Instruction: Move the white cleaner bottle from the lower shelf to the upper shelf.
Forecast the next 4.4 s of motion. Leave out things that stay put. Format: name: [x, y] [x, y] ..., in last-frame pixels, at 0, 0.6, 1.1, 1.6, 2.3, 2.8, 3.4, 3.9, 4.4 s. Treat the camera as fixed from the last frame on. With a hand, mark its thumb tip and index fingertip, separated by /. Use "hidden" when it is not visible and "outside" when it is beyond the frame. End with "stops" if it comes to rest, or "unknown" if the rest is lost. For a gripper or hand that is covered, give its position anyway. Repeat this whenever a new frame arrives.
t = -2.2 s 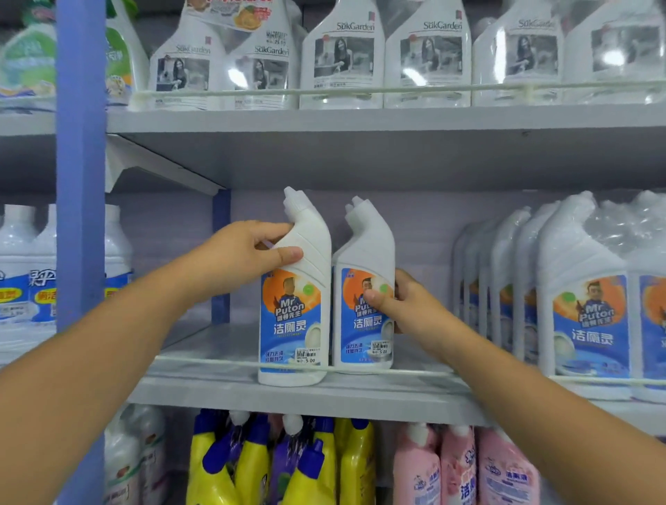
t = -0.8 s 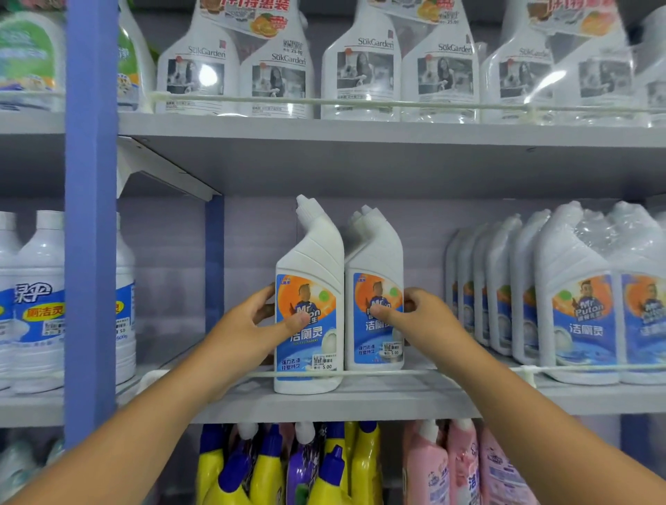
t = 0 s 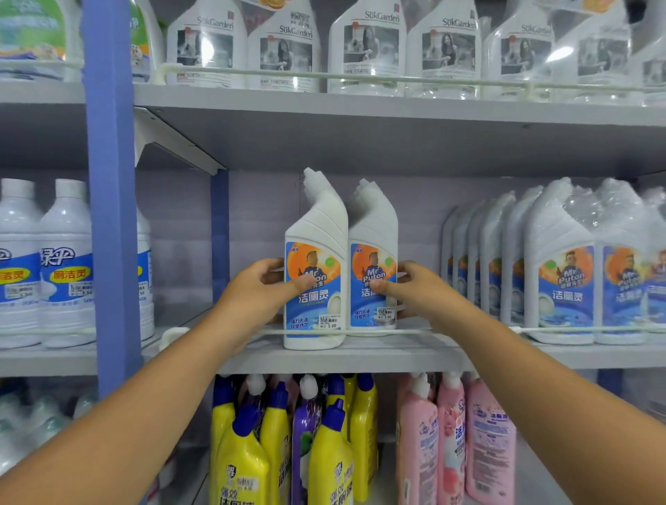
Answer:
white angled-neck cleaner bottle: [315, 271] [348, 276] stops
white angled-neck cleaner bottle: hidden hidden hidden [509, 398] [509, 398] [518, 390] [527, 381] [576, 436] [555, 443]
white angled-neck cleaner bottle: hidden outside outside outside outside [628, 408] [614, 429] [614, 449] [610, 463]
left hand: [316, 277]/[296, 262] [393, 303]/[347, 269] [663, 496]/[610, 452] [595, 446]/[552, 423] [563, 418]/[521, 401] [518, 374]/[479, 356] [522, 378]/[512, 379] [572, 426]/[542, 409] [570, 473]/[546, 449]
right hand: [369, 280]/[382, 274] [521, 320]/[514, 305] outside [656, 444]/[652, 437] [639, 360]/outside [619, 355]/[624, 356] [600, 379]/[605, 386] [608, 432]/[612, 415] [620, 482]/[619, 454]

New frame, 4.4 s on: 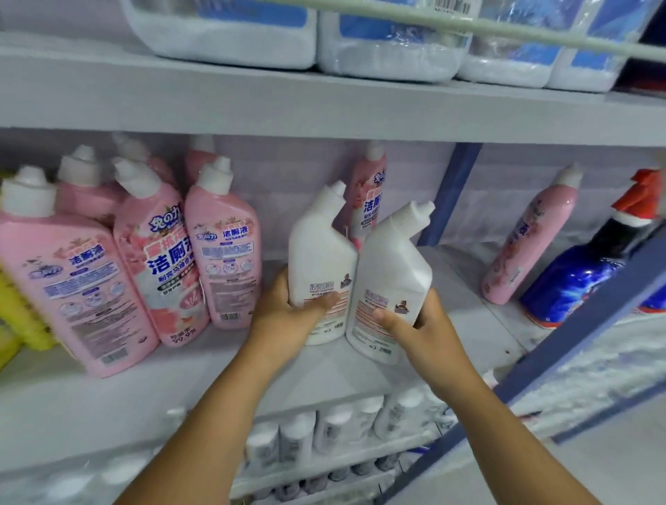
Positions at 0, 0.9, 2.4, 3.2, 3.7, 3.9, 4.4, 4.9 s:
white angled-neck cleaner bottle: [388, 286] outside outside outside outside outside outside outside

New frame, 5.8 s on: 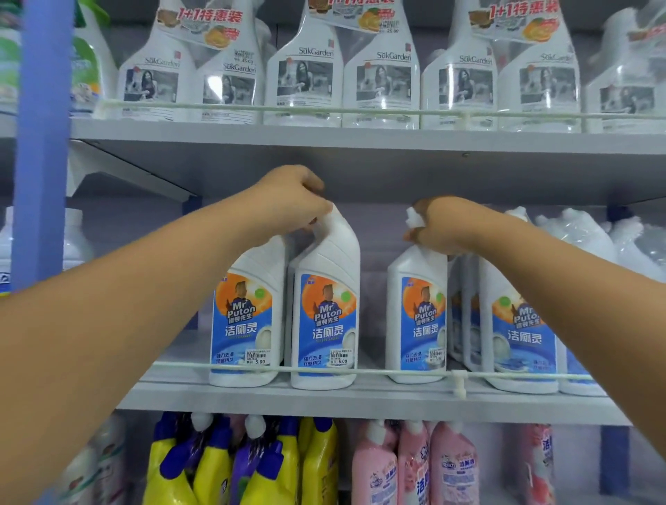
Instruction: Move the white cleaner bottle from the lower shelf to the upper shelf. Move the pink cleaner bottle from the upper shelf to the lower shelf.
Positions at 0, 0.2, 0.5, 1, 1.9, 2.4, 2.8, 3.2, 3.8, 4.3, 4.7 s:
white angled-neck cleaner bottle: [417, 305] [413, 306] [404, 309] [404, 309] [404, 306] [384, 307] [383, 307] [384, 300] [375, 307] stops
left hand: [329, 204]/[325, 188] [273, 191]/[268, 176] [255, 268]/[241, 250] [246, 288]/[235, 271] [249, 299]/[231, 287] [246, 308]/[230, 311] [245, 314]/[231, 310] [245, 315]/[232, 309] [366, 494]/[321, 427] outside outside
right hand: [403, 232]/[413, 205] [400, 227]/[410, 208] [382, 204]/[401, 177] [317, 275]/[323, 260] [403, 285]/[430, 277] [372, 317]/[376, 309] [371, 322]/[378, 313] [373, 325]/[378, 320] [523, 459]/[522, 400] outside outside

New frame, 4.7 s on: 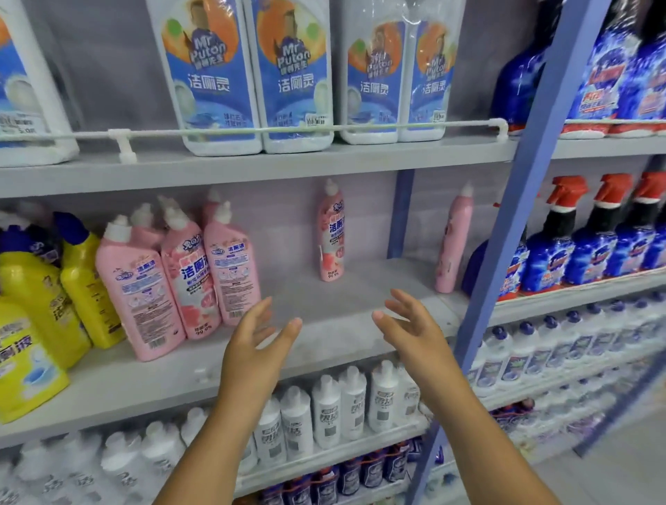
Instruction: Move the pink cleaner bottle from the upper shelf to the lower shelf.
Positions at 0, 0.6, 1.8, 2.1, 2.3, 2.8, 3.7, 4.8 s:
pink cleaner bottle: [331, 232] [331, 236] [335, 240] [342, 238] [344, 239] [345, 241] [346, 239] [347, 228]
pink cleaner bottle: [454, 239] [453, 238] [387, 233] [381, 234] [379, 234] [378, 234] [379, 231] [370, 213]
left hand: [297, 318]/[273, 294] [343, 263]/[330, 261] [343, 253]/[329, 250] [348, 249]/[333, 246] [349, 254]/[336, 245] [345, 259]/[338, 247] [347, 256]/[337, 248] [212, 287]/[173, 267]
right hand: [378, 309]/[391, 286] [416, 268]/[449, 266] [380, 253]/[392, 240] [380, 249]/[385, 238] [378, 249]/[382, 238] [376, 254]/[382, 240] [375, 249]/[378, 237] [232, 282]/[240, 264]

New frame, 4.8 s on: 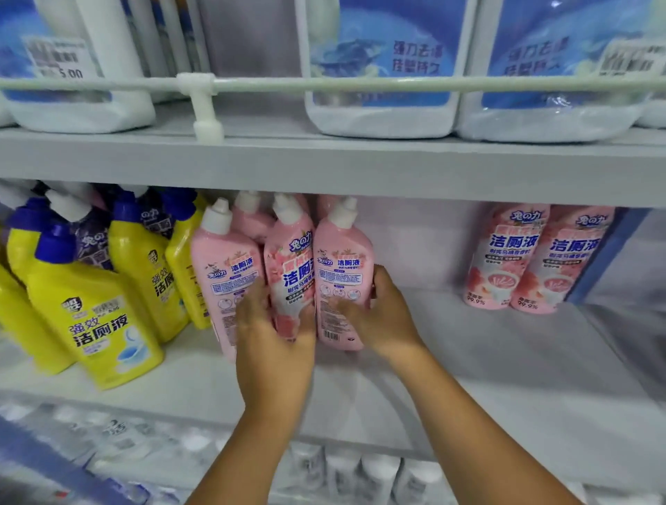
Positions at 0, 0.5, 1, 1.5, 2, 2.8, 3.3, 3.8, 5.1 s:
pink cleaner bottle: [290, 269] [305, 262] [367, 272] [443, 260] [446, 255] [447, 255] [448, 253] [455, 249] [455, 249]
pink cleaner bottle: [343, 276] [434, 300] [477, 298] [566, 294] [578, 280] [563, 274] [565, 272] [580, 266] [580, 266]
pink cleaner bottle: [229, 281] [229, 281] [229, 281] [229, 281] [229, 281] [229, 281] [229, 281] [229, 281] [275, 294]
pink cleaner bottle: [251, 222] [251, 222] [251, 222] [251, 222] [251, 222] [251, 222] [251, 222] [251, 222] [354, 271]
left hand: [308, 307]/[268, 273] [323, 305]/[296, 292] [374, 303]/[362, 282] [442, 288]/[431, 272] [439, 287]/[433, 264] [441, 288]/[434, 264] [439, 284]/[430, 265] [387, 296]/[369, 272] [273, 309]/[261, 288]
right hand: [334, 300]/[349, 279] [398, 323]/[453, 274] [431, 320]/[489, 282] [524, 317]/[581, 294] [535, 306]/[596, 281] [533, 311]/[579, 289] [533, 310]/[579, 289] [495, 301]/[519, 302] [348, 287]/[364, 268]

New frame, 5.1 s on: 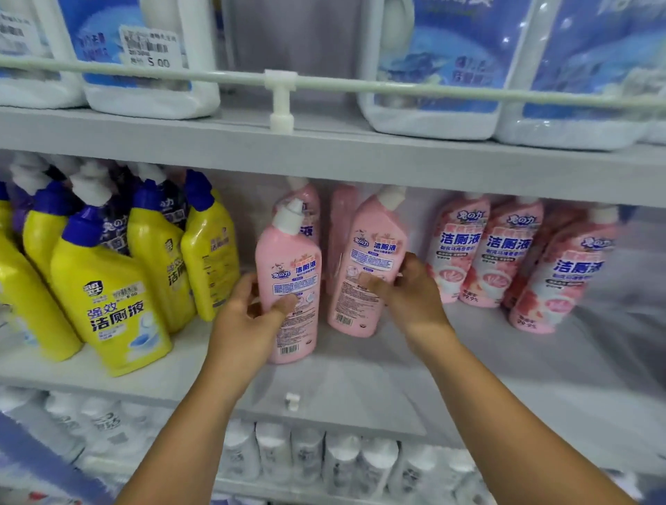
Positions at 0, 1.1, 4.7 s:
pink cleaner bottle: [288, 286] [439, 281] [466, 261]
pink cleaner bottle: [367, 266] [530, 293] [529, 274]
left hand: [291, 299]/[280, 278] [464, 300]/[419, 284] [424, 271]/[398, 249]
right hand: [361, 281]/[375, 264] [505, 303]/[552, 305] [524, 199]/[531, 214]

